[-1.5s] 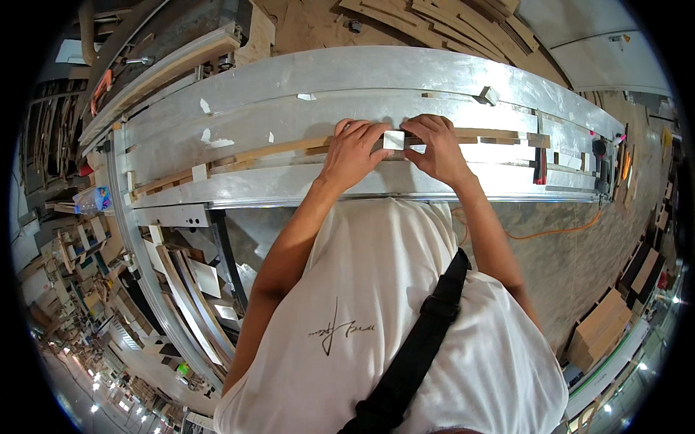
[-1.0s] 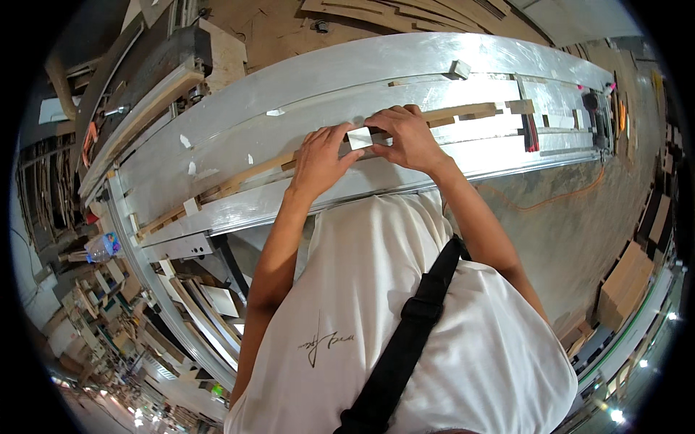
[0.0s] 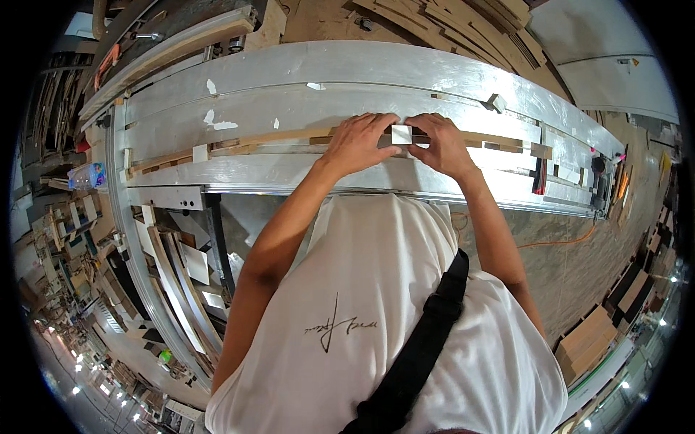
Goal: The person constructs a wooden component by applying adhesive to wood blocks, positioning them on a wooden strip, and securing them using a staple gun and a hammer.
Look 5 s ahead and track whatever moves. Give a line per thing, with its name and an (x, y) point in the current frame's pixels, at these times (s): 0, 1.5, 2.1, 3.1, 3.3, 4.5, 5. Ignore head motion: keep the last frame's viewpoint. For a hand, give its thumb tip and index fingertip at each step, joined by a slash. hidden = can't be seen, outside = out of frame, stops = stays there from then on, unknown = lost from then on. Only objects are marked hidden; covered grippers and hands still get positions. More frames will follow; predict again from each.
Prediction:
small white-faced wood block: (402, 135) (406, 134) (406, 136) (394, 135) (393, 137) (393, 138) (379, 139)
left hand: (395, 149)/(395, 122) (397, 153)/(396, 119) (401, 149)/(398, 124) (390, 146)/(394, 123) (389, 148)/(393, 124) (386, 148)/(391, 123) (371, 149)/(383, 124)
right hand: (413, 148)/(409, 123) (415, 147)/(411, 122) (414, 150)/(411, 122) (440, 149)/(440, 124) (437, 152)/(437, 124) (404, 153)/(397, 126) (575, 147)/(585, 142)

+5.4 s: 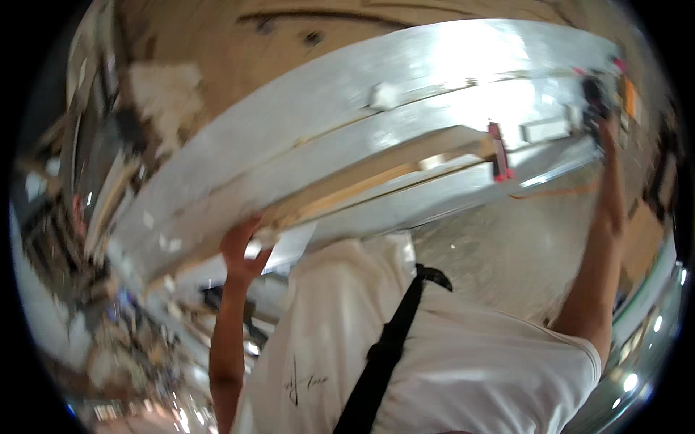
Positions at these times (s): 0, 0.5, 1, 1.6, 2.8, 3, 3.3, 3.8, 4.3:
small white-faced wood block: (261, 240) (276, 239) (288, 234) hidden (282, 241) stops
gray pneumatic staple gun: (593, 98) (608, 121) (497, 288) (278, 292) (271, 294) (272, 294) (273, 292) (276, 293) (268, 293)
right hand: (583, 97)/(585, 85) (607, 122)/(613, 122) (576, 278)/(576, 255) (319, 311)/(334, 279) (293, 312)/(312, 273) (298, 310)/(312, 274) (301, 310)/(314, 273) (300, 315)/(315, 273) (291, 312)/(310, 273)

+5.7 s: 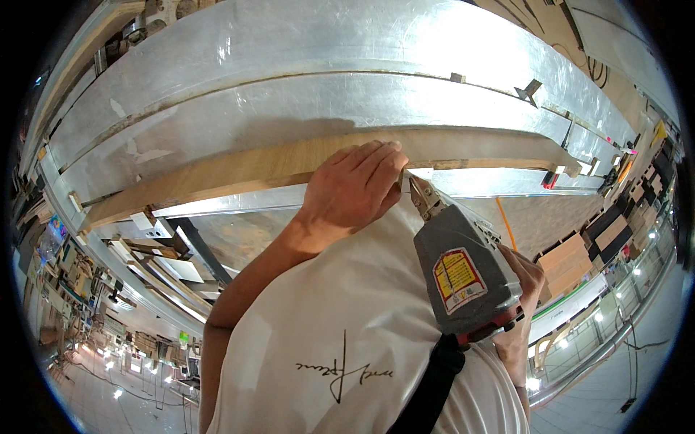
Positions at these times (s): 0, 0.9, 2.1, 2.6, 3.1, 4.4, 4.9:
gray pneumatic staple gun: (465, 269) (459, 261) (464, 257) (465, 256) (462, 257) (477, 263) (475, 257)
right hand: (465, 295)/(486, 239) (451, 287)/(480, 234) (457, 292)/(484, 236) (457, 292)/(481, 239) (454, 291)/(485, 236) (469, 294)/(494, 244) (468, 294)/(491, 238)

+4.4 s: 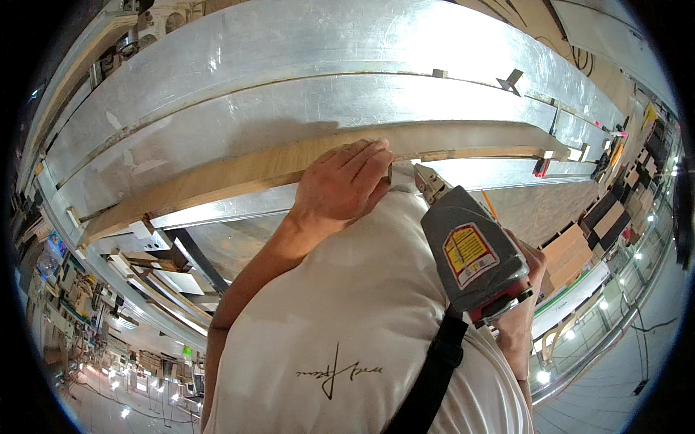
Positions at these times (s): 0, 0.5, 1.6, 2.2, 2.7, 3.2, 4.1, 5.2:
small white-faced wood block: (403, 174) (402, 174) (405, 152) (404, 159) stops
gray pneumatic staple gun: (472, 250) (470, 244) (514, 217) (550, 175) hidden hidden (540, 135) (538, 142)
left hand: (380, 181)/(387, 155) (380, 182)/(387, 155) (375, 157)/(379, 140) (365, 161)/(354, 144) (423, 170)/(398, 159) (409, 169)/(409, 169) (410, 171)/(410, 173) (416, 169)/(412, 170)
right hand: (466, 281)/(487, 229) (466, 281)/(484, 224) (491, 248)/(509, 224) (545, 215)/(554, 186) unknown

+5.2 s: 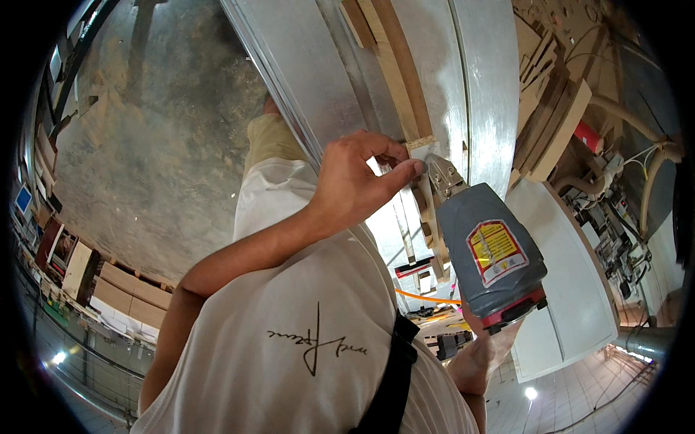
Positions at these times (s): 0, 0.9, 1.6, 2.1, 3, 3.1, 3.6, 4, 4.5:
small white-faced wood block: (422, 153) (424, 152) (424, 152) (425, 151) (423, 149) (422, 148) (422, 144) (427, 149) (399, 109)
gray pneumatic staple gun: (489, 247) (490, 249) (485, 250) (489, 254) (483, 254) (483, 250) (488, 286) (441, 340) (438, 302)
left hand: (420, 168)/(404, 164) (417, 167)/(404, 164) (420, 167)/(403, 162) (419, 166)/(401, 162) (416, 167)/(400, 163) (416, 165)/(400, 162) (419, 160)/(404, 161) (400, 151)/(429, 114) (370, 104)/(415, 95)
right hand: (466, 290)/(493, 268) (468, 289)/(495, 266) (465, 289)/(492, 265) (466, 303)/(494, 272) (458, 295)/(486, 269) (458, 292)/(484, 266) (451, 295)/(474, 284) (423, 331)/(423, 332) (426, 297)/(437, 305)

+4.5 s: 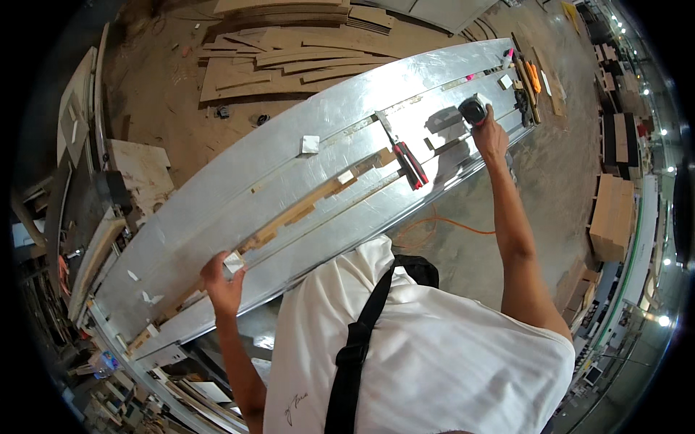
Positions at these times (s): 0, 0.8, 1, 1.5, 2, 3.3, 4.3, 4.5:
small white-faced wood block: (233, 263) (229, 266) (229, 269) (234, 274) (226, 276) (238, 253) stops
gray pneumatic staple gun: (475, 112) (465, 93) (466, 97) (450, 97) (460, 100) stops
claw hammer with wooden handle: (522, 102) (522, 102) (522, 102) (522, 102) (519, 102) (266, 238) (249, 243) (256, 236)
left hand: (241, 270)/(226, 254) (241, 271)/(224, 255) (240, 272)/(225, 259) (246, 278)/(228, 262) (234, 284)/(216, 266) (252, 259)/(232, 248) stops
right hand: (479, 123)/(489, 104) (470, 129)/(475, 126) (488, 114)/(491, 115) (460, 107)/(468, 106) (518, 82)/(524, 84) (293, 246)/(301, 228) (273, 251)/(280, 235) (279, 243)/(288, 226)

